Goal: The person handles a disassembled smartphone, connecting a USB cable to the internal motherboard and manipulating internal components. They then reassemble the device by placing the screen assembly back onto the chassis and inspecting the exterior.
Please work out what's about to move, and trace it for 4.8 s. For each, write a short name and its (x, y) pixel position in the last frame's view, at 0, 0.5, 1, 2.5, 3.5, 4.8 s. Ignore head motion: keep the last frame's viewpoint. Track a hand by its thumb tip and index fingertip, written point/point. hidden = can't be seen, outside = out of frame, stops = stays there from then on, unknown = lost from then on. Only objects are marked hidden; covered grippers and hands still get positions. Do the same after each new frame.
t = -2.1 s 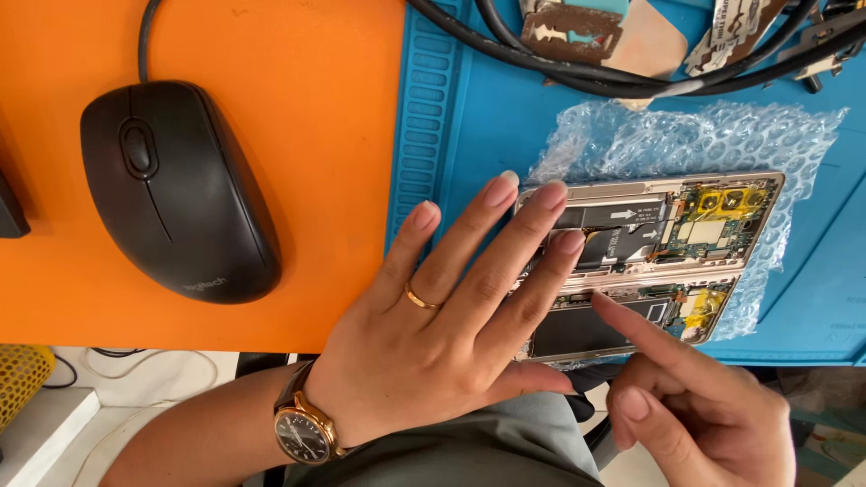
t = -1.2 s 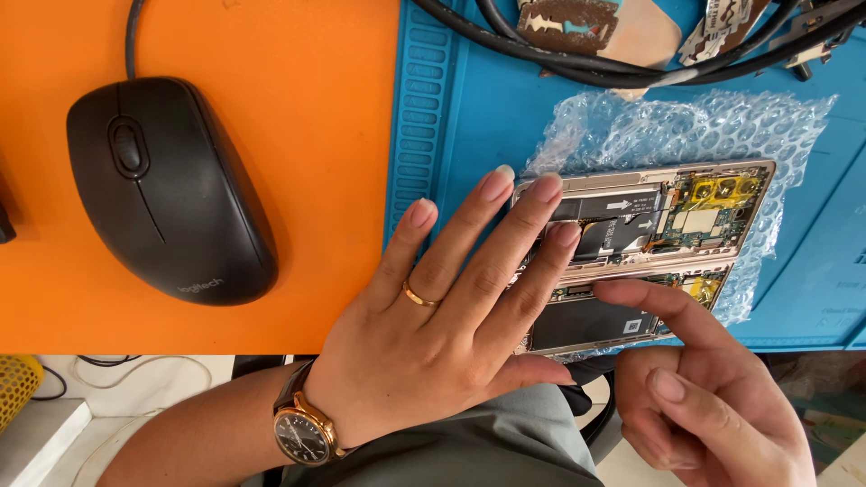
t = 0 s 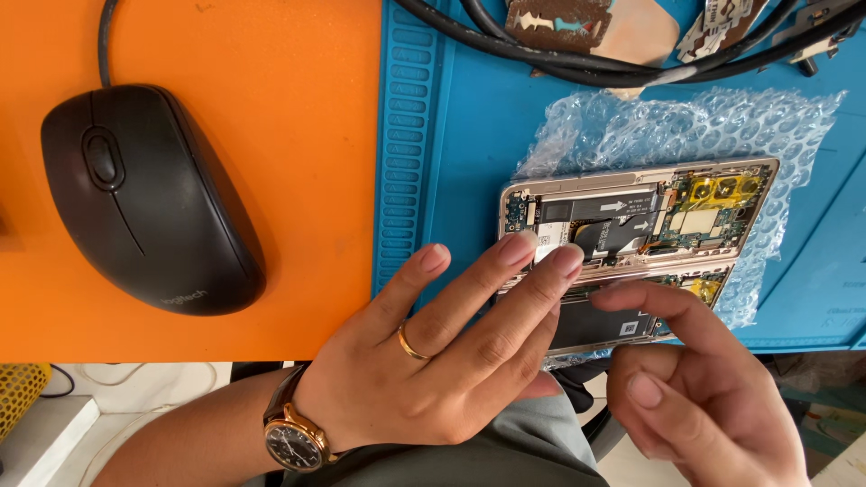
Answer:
opened foldable smartphone: (625, 258) (625, 258) (625, 258) (707, 139) (641, 249) hidden
left hand: (577, 391)/(567, 302) (580, 396)/(570, 297) (627, 323)/(698, 238) outside/(705, 474) (472, 354)/(477, 308) unknown
right hand: (631, 378)/(603, 300) (562, 376)/(577, 315) (594, 445)/(563, 369) outside (698, 183)/(704, 144) unknown

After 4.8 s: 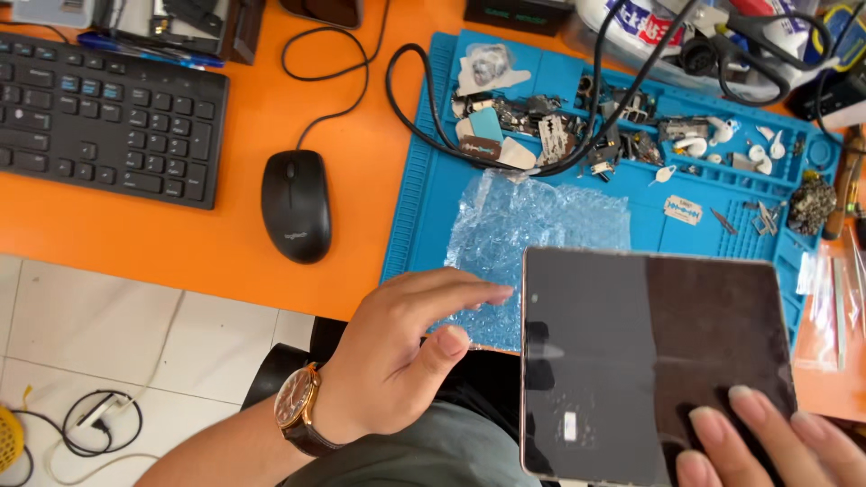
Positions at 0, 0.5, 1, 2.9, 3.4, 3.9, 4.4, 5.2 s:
opened foldable smartphone: hidden (639, 380) (618, 302) (528, 269) stops
small black flex cable: hidden hidden hidden outside (307, 207) (499, 433) (617, 401) (632, 355)
left hand: (456, 338)/(511, 303) (353, 303)/(425, 264) (291, 271)/(364, 260) outside (297, 217)/(300, 188) (486, 433)/(481, 424) (474, 352)/(479, 306) (540, 293)/(542, 253)

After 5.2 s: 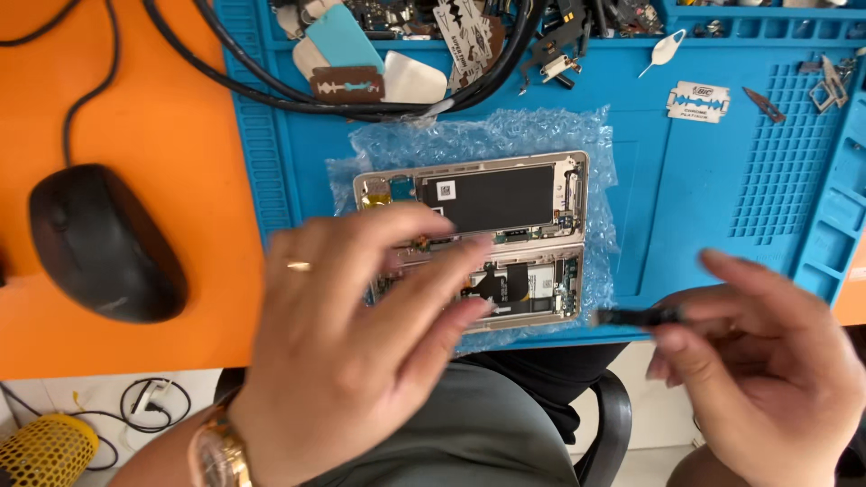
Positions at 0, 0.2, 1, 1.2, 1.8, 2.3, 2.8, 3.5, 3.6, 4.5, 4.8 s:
small black flex cable: (639, 317) (571, 385) (446, 482) (407, 429) (435, 375) (474, 481) (466, 425) (444, 431) (445, 412) (483, 366) (470, 363)
left hand: (488, 308)/(480, 248) (520, 362)/(551, 342) (424, 485)/outside (386, 438)/(397, 460) (427, 388)/(410, 396) outside outside (413, 453)/(431, 468) (418, 431)/(437, 440) (463, 385)/(448, 377) (446, 380)/(453, 380)
right hand: (660, 327)/(713, 267) (604, 395)/(622, 306) (545, 407)/(502, 350) (617, 339)/(600, 301) (504, 336)/(492, 279) (495, 463)/(457, 415) (498, 472)/(482, 453) (467, 467)/(460, 447) (454, 462)/(451, 439) (482, 413)/(466, 394) (486, 389)/(474, 376)

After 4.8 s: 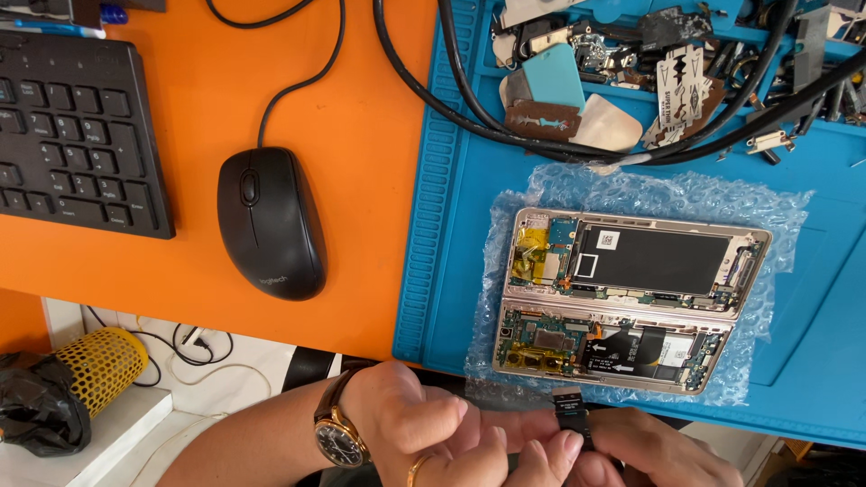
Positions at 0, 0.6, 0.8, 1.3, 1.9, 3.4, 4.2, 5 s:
small black flex cable: (574, 421) (581, 424) (570, 422) (572, 471) hidden outside outside (529, 271)
left hand: (557, 437)/(570, 442) (556, 439)/(570, 448) (553, 441)/(562, 449) (537, 474)/(501, 469) (529, 463)/(538, 447) outside outside/(552, 483) (530, 289)/(497, 273)
right hand: (579, 447)/(563, 427) (601, 457)/(609, 422) (581, 463)/(568, 437) outside/(575, 427) (566, 479)/(553, 421) outside/(581, 452) (578, 479)/(602, 468) (639, 392)/(639, 374)

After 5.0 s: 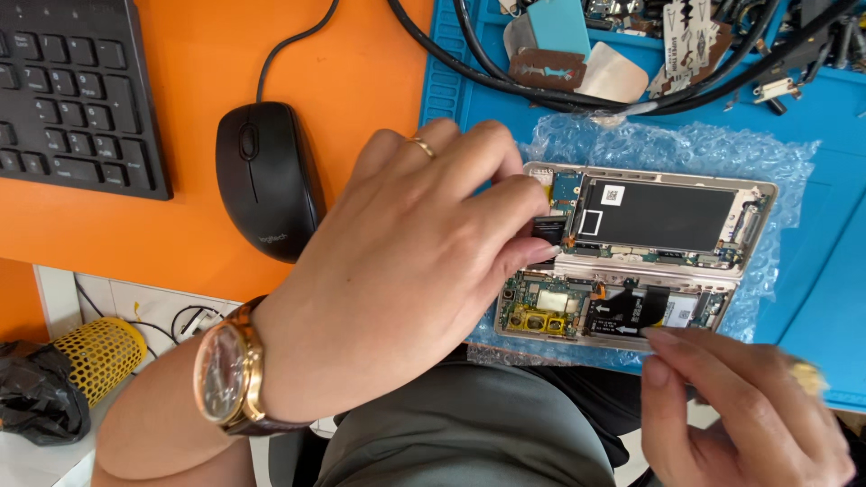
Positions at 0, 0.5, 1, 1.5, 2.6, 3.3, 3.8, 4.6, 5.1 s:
small black flex cable: (548, 230) (569, 247) (592, 248) (596, 248) (611, 241) (609, 249) (621, 249) hidden hidden
left hand: (549, 248)/(516, 233) (568, 252)/(527, 249) (588, 253)/(544, 255) (596, 255)/(549, 255) (588, 215)/(562, 236) (582, 215)/(552, 242) (582, 198)/(558, 247) (563, 192)/(542, 253) (555, 225)/(548, 238)
right hand: (653, 359)/(653, 341) (603, 343)/(610, 300) (624, 313)/(613, 295) (615, 313)/(600, 277) (594, 309)/(587, 291) (640, 278)/(613, 266) (597, 308)/(588, 288) (595, 317)/(589, 298) (602, 312)/(588, 283)

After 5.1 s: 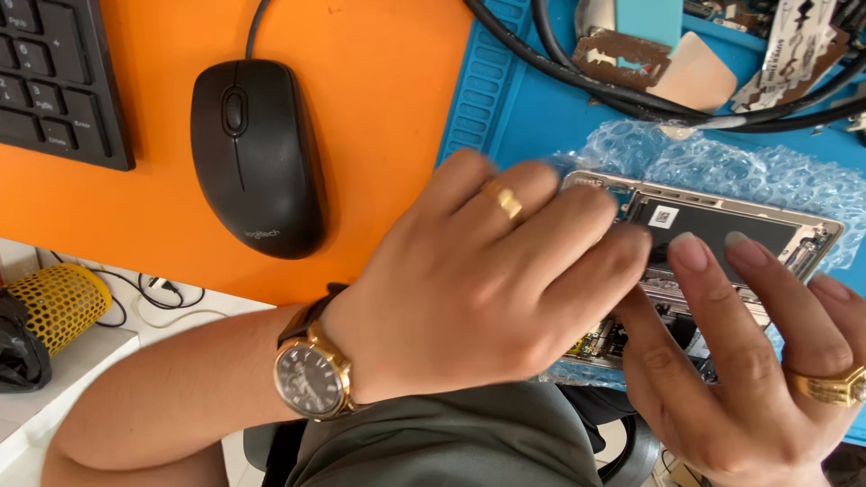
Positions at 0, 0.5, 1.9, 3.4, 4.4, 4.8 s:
left hand: (624, 242)/(605, 252) (579, 369)/(602, 292) (611, 405)/(613, 276) (470, 441)/(460, 438) (469, 323)/(463, 329) outside/(468, 472)
right hand: (634, 328)/(619, 292) (620, 322)/(616, 293) (683, 321)/(688, 252) (592, 445)/(596, 442) (523, 375)/(512, 353) (674, 381)/(671, 349)

